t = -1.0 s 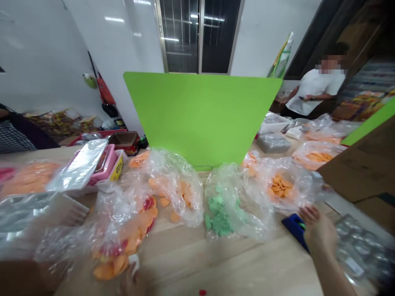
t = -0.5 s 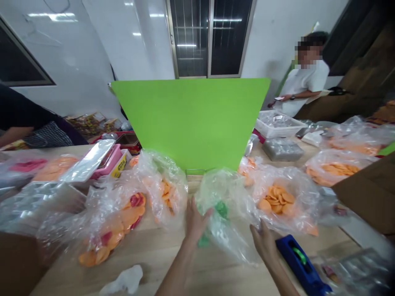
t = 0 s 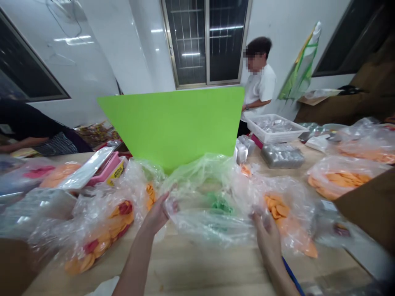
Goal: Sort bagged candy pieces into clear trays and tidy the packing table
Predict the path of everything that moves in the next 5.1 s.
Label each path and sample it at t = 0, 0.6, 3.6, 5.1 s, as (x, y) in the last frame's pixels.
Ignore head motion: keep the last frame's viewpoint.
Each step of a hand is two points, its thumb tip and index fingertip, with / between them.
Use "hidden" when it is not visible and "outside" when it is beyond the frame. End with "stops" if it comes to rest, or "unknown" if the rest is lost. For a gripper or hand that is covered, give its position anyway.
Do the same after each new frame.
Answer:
clear bag of green pieces: (213, 204) (204, 218) (219, 235) (194, 216)
right hand: (254, 210)/(253, 204) (229, 198)/(229, 192) (229, 192)/(229, 195) (236, 221)/(234, 222)

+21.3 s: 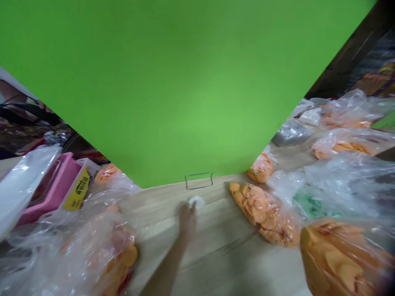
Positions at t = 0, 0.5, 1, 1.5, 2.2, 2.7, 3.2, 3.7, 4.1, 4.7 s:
smaller bag of orange pieces: hidden (241, 220) (221, 200) (221, 200) (221, 200) (221, 200) (221, 200) hidden hidden hidden
crumpled white tissue: (196, 202) (182, 224) outside outside outside outside outside outside hidden outside
left hand: (191, 213)/(194, 204) (179, 238)/(185, 224) outside outside outside outside outside unknown

